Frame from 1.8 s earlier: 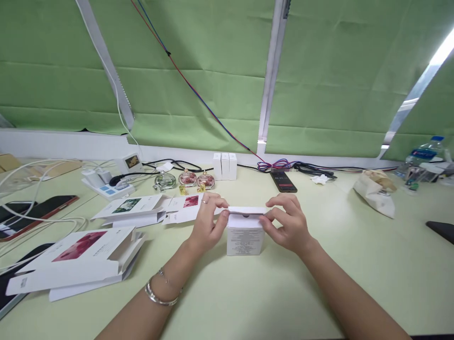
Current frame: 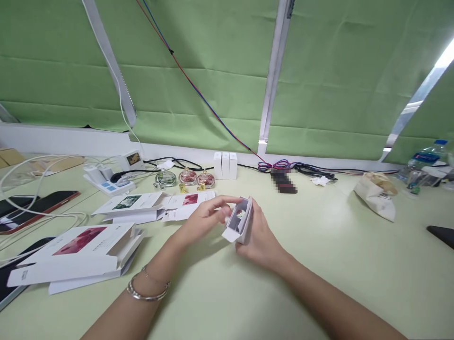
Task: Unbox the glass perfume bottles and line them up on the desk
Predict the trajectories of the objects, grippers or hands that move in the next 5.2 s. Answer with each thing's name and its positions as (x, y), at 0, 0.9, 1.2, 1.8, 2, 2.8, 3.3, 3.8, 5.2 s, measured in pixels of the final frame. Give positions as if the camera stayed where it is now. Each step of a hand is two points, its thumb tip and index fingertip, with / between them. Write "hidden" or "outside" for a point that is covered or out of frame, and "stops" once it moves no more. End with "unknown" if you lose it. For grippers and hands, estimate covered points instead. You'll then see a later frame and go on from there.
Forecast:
white perfume carton with green flower picture: (245, 222) (257, 218) (273, 248) stops
white cardboard insert: hidden (230, 202) (234, 206) (237, 217) (235, 213) (192, 262) (188, 258) (185, 269) (179, 276)
round pale green glass perfume bottle: hidden hidden hidden (221, 202) (218, 199) (187, 191) (207, 200) (210, 203) (232, 226)
small silver perfume cap: hidden hidden hidden hidden (212, 195) (156, 182) (185, 187) (190, 189) (236, 212)
left hand: (228, 208)/(242, 213) (216, 193)/(216, 193) (218, 195)/(213, 197) (221, 198)/(225, 197) (217, 196)/(219, 194) (146, 180)/(160, 180) (182, 188)/(189, 184) (186, 189)/(193, 184) (241, 234)/(243, 231)

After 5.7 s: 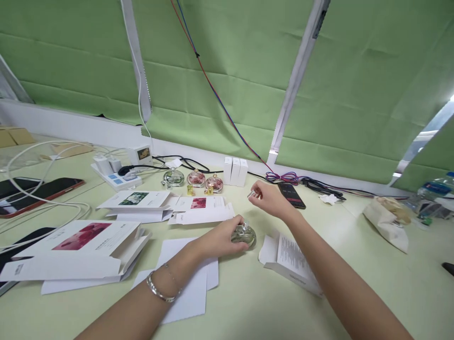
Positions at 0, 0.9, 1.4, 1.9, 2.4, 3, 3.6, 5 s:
white perfume carton with green flower picture: (291, 263) (291, 263) (291, 263) (291, 263) (291, 263) (291, 263) (291, 263) (257, 216)
round pale green glass perfume bottle: (243, 236) (241, 235) (242, 237) (244, 243) (243, 241) (246, 234) (233, 188) (231, 187)
small silver perfume cap: (253, 194) (225, 194) (225, 194) (225, 194) (230, 194) stops
left hand: (250, 246)/(247, 233) (248, 247)/(251, 235) (248, 249)/(248, 236) (248, 255)/(243, 241) (248, 257)/(242, 240) (248, 262)/(243, 226) (246, 260)/(252, 240) (232, 219)/(233, 226)
right hand: (252, 195)/(251, 192) (240, 226)/(248, 229) (242, 224)/(249, 229) (284, 136)/(288, 157) (234, 200)/(235, 198) (253, 231)/(253, 227) (234, 187)/(235, 184) (268, 208)/(264, 208)

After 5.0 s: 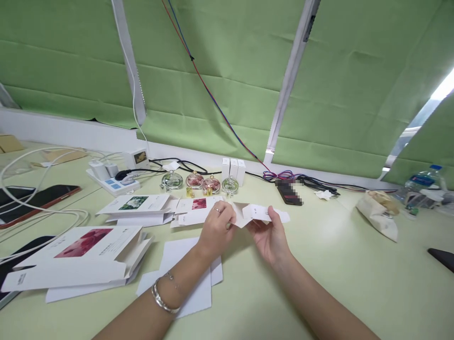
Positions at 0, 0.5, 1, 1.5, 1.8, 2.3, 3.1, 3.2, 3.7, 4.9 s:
white perfume carton with green flower picture: (257, 214) (262, 206) (261, 206) (185, 279) (190, 280) (191, 265) (194, 262) stops
left hand: (233, 218)/(234, 225) (243, 226)/(242, 229) (246, 231)/(252, 215) (171, 267)/(193, 240) (194, 295)/(195, 253) (189, 272)/(191, 239) (210, 223)/(206, 210) (210, 223)/(206, 210) (210, 224)/(204, 211) (212, 217)/(210, 204)
right hand: (267, 206)/(263, 207) (266, 209)/(269, 203) (278, 198)/(273, 192) (184, 239)/(185, 240) (195, 244)/(192, 242) (240, 217)/(235, 204) (213, 229)/(207, 218) (213, 230)/(207, 219) (213, 231)/(207, 220) (264, 199)/(255, 198)

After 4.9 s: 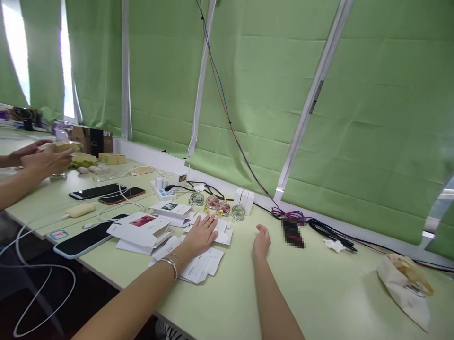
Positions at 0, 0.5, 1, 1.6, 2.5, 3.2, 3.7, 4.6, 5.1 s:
white perfume carton with printed text: (238, 197) (238, 197) (247, 210) (262, 233) (259, 246) (260, 247) (260, 248) (259, 248) (260, 244)
left hand: (218, 231)/(220, 221) (237, 193)/(239, 185) unknown
right hand: (264, 229)/(257, 227) (264, 239)/(256, 240) (265, 237)/(254, 239) (254, 246)/(270, 229) (262, 245)/(275, 245) (259, 248)/(262, 233) (276, 238)/(275, 243) (265, 246)/(271, 250) (267, 236)/(266, 243)

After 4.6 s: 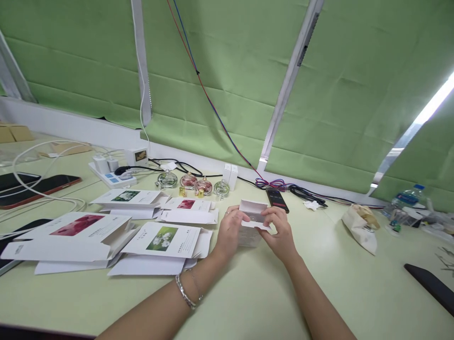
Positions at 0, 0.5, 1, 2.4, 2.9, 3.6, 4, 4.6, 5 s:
white perfume carton with printed text: (251, 228) (252, 223) (253, 224) (250, 212) stops
round clear glass perfume bottle: hidden hidden hidden (251, 251) (257, 249) (261, 247) (261, 245) (262, 248) (261, 251)
left hand: (241, 213)/(249, 221) (250, 222)/(247, 206) (259, 239)/(248, 208) (238, 226)/(236, 198) (260, 235)/(264, 220) (266, 240)/(267, 238) (264, 231)/(265, 235) (265, 234)/(265, 223) (261, 231)/(261, 225)
right hand: (258, 224)/(266, 229) (260, 215)/(258, 222) (242, 213)/(250, 215) (255, 231)/(259, 240) (248, 264)/(246, 251) (250, 260)/(252, 251) (248, 259)/(246, 245) (258, 255)/(254, 245) (261, 238)/(262, 239)

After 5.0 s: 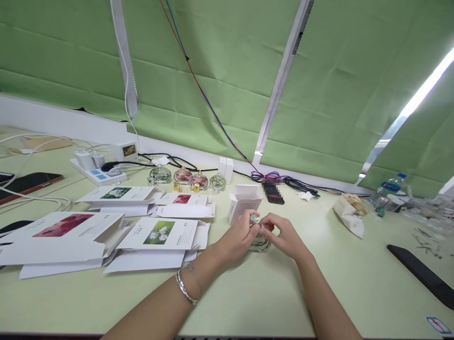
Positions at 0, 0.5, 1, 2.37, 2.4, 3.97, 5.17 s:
round clear glass perfume bottle: (259, 242) (261, 241) (261, 241) (232, 186) stops
small silver perfume cap: (255, 218) (256, 222) hidden (233, 196) stops
left hand: (259, 223)/(258, 216) (265, 245)/(258, 229) (265, 249)/(260, 232) (227, 192)/(233, 191) (226, 190)/(233, 188) (238, 251)/(239, 249) (210, 200)/(210, 204)
right hand: (260, 229)/(260, 230) (263, 226)/(262, 230) (357, 203)/(345, 205) unknown

